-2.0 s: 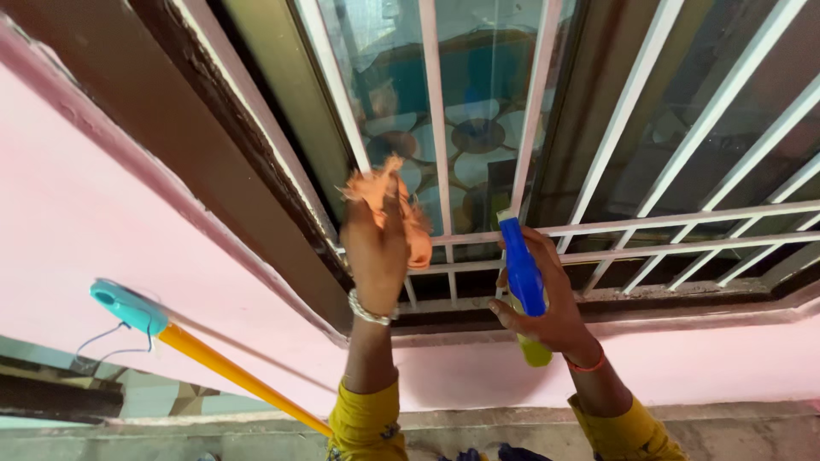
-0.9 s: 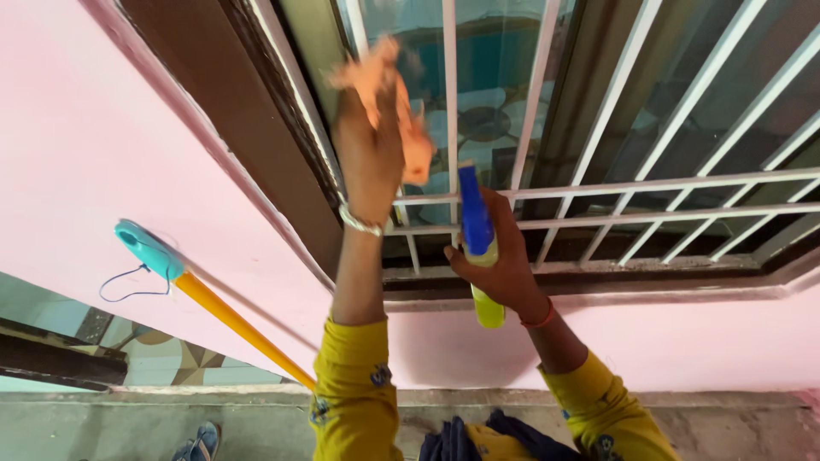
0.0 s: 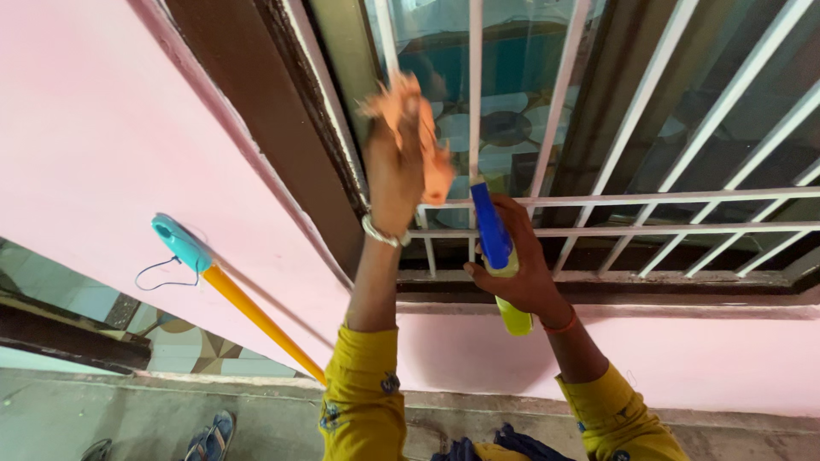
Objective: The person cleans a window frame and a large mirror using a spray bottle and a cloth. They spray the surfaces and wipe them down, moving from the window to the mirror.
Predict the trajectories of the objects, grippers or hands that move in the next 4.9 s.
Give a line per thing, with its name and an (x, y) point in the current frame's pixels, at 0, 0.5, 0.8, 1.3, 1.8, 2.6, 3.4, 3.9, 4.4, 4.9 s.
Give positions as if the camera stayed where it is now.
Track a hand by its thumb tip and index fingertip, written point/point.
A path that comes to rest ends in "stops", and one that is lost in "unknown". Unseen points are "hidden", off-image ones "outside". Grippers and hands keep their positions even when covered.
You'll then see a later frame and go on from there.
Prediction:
orange cloth: (414, 131) (410, 176) (426, 125) (433, 200) (430, 128) (421, 102) (426, 181) (422, 127) (429, 151) (433, 181)
left hand: (410, 110)/(417, 100) (378, 146)/(416, 137) (415, 105)/(388, 59) (440, 210)/(400, 164) (429, 113)/(388, 83) (416, 91)/(375, 63) (430, 182)/(410, 156) (414, 136)/(392, 118) (422, 144)/(408, 130) (428, 196)/(410, 167)

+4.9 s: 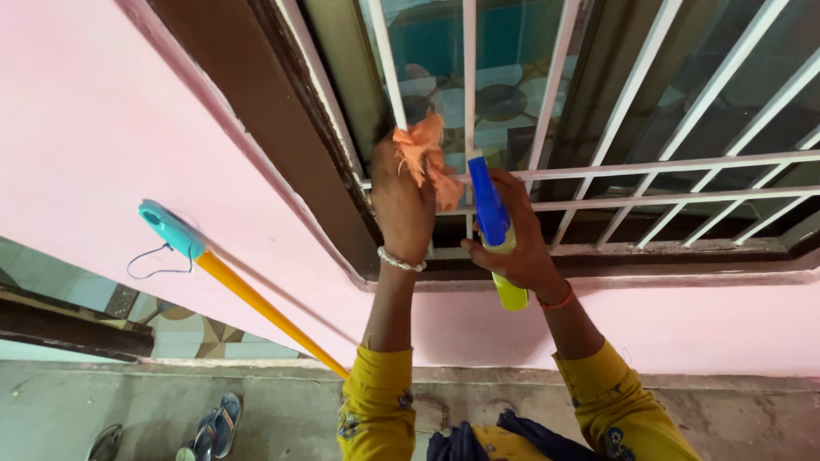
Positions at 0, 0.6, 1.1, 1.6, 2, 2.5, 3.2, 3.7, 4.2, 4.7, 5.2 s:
orange cloth: (427, 155) (422, 120) (418, 91) (425, 152) (414, 83) (424, 154) (424, 154) (414, 85) (422, 188) (405, 194) (429, 220)
left hand: (422, 171)/(402, 142) (415, 132)/(388, 98) (406, 86)/(403, 102) (419, 165)/(399, 136) (398, 85)/(395, 98) (416, 171)/(399, 140) (414, 165)/(402, 132) (396, 88)/(392, 80) (423, 192)/(411, 164) (402, 197)/(394, 185) (453, 235)/(435, 218)

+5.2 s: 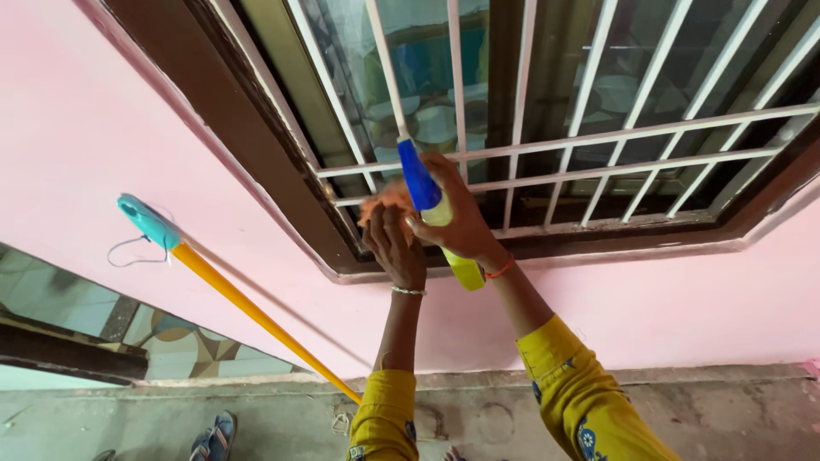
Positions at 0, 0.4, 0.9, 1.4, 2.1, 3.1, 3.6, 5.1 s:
orange cloth: (388, 209) (398, 232) (400, 229) (402, 225) (401, 225) (410, 242) (413, 242) (452, 226)
yellow spray bottle with dark blue head: (438, 214) (438, 214) (430, 212) (427, 214) (425, 212) (419, 214) (421, 211) (546, 221)
left hand: (412, 222)/(393, 207) (399, 240)/(389, 219) (402, 234)/(382, 218) (407, 220)/(398, 206) (402, 218)/(396, 201) (407, 222)/(386, 196) (407, 228)/(390, 208) (432, 210)/(416, 194)
right hand: (410, 220)/(415, 161) (413, 223)/(415, 164) (401, 219)/(411, 163) (401, 220)/(411, 164) (397, 218)/(411, 163) (392, 218)/(407, 165) (394, 220)/(408, 163) (514, 224)/(537, 166)

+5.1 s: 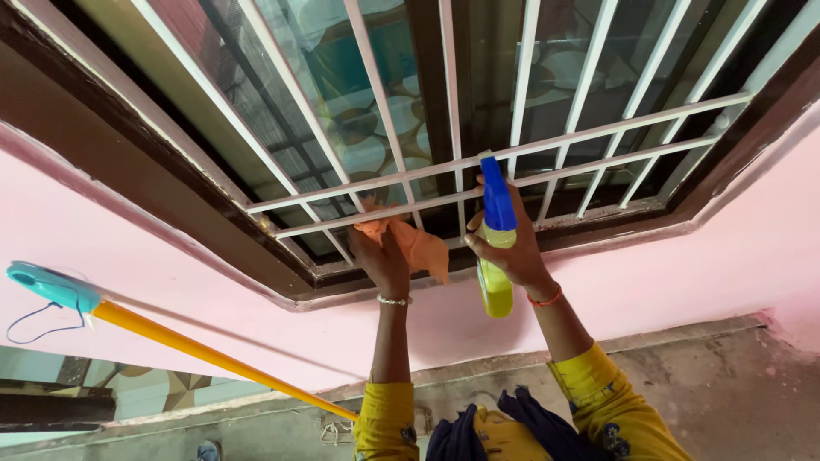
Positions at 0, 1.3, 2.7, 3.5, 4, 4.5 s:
orange cloth: (407, 242) (408, 246) (448, 252) (439, 253) (453, 232) (481, 229)
yellow spray bottle with dark blue head: (498, 236) (500, 240) (506, 239) (512, 238) (517, 238) (571, 229)
left hand: (384, 228)/(365, 212) (384, 232)/(365, 213) (429, 239)/(414, 222) (441, 253)/(422, 248) (465, 230)/(454, 219) (464, 214)/(459, 193)
right hand: (466, 241)/(484, 178) (473, 245)/(483, 188) (476, 245)/(482, 190) (483, 247)/(486, 191) (486, 249)/(490, 191) (536, 235)/(553, 172)

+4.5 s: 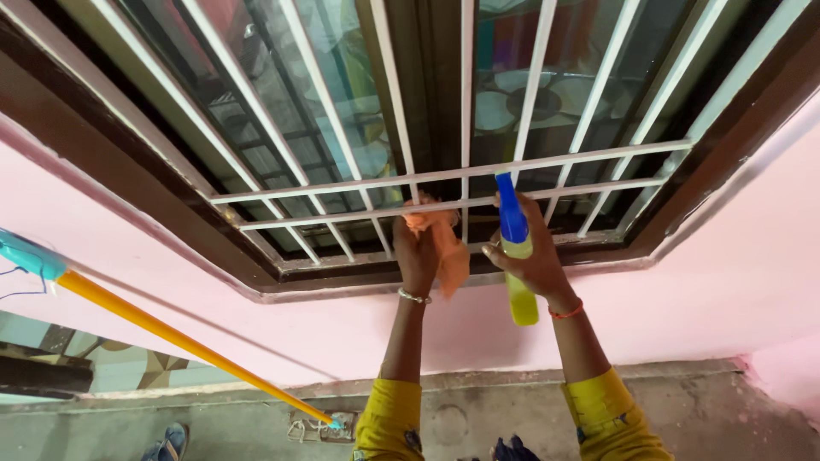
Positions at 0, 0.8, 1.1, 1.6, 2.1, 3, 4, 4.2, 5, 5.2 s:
orange cloth: (441, 239) (457, 262) (482, 244) (478, 235) (480, 252) (479, 254) outside outside outside outside
yellow spray bottle with dark blue head: (516, 248) (517, 247) (518, 247) (524, 246) (531, 247) (560, 275) (394, 375) (385, 394) outside outside
left hand: (427, 223)/(423, 203) (442, 251)/(430, 235) (474, 233)/(462, 213) (468, 223)/(458, 205) (471, 244)/(460, 231) (475, 254)/(460, 236) outside outside outside outside
right hand: (485, 251)/(505, 192) (487, 249)/(510, 188) (487, 248)/(502, 193) (494, 249)/(504, 194) (498, 249)/(508, 194) (527, 284)/(527, 233) (357, 390)/(366, 320) (350, 420)/(348, 349) outside outside

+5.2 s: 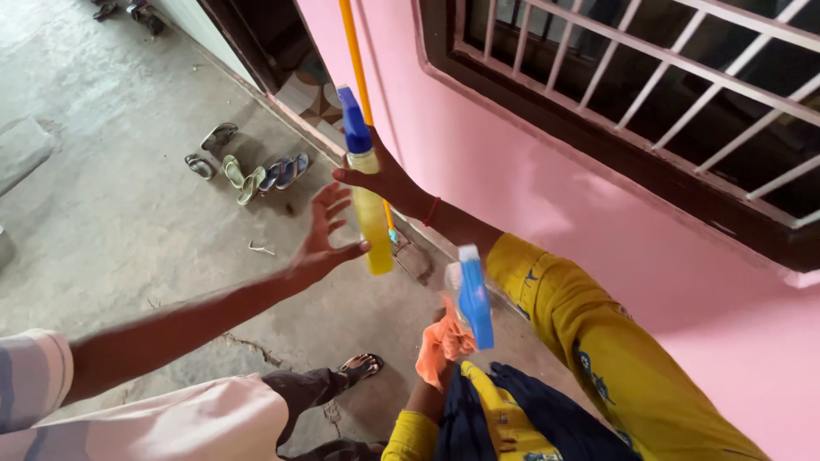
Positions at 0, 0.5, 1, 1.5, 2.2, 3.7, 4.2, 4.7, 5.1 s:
orange cloth: (443, 343) (453, 346) (532, 287) (587, 288) (680, 172) (745, 235) (798, 142) (798, 144) (756, 203)
yellow spray bottle with dark blue head: (365, 177) (316, 235) hidden hidden hidden hidden hidden hidden hidden
clear spray bottle with light blue head: (468, 297) (480, 316) (632, 213) (729, 229) (749, 238) (796, 301) outside (804, 228) (800, 238)
left hand: (455, 332)/(469, 331) (467, 322)/(475, 322) (559, 271)/(567, 268) (617, 290)/(626, 281) (709, 146)/(723, 119) (805, 222)/outside (782, 139)/(819, 118) (777, 138)/outside outside
right hand: (334, 176)/(341, 132) (330, 223)/(319, 139) (649, 210)/(606, 165) (798, 228)/(769, 159) outside outside/(798, 230) outside outside (816, 194)/outside

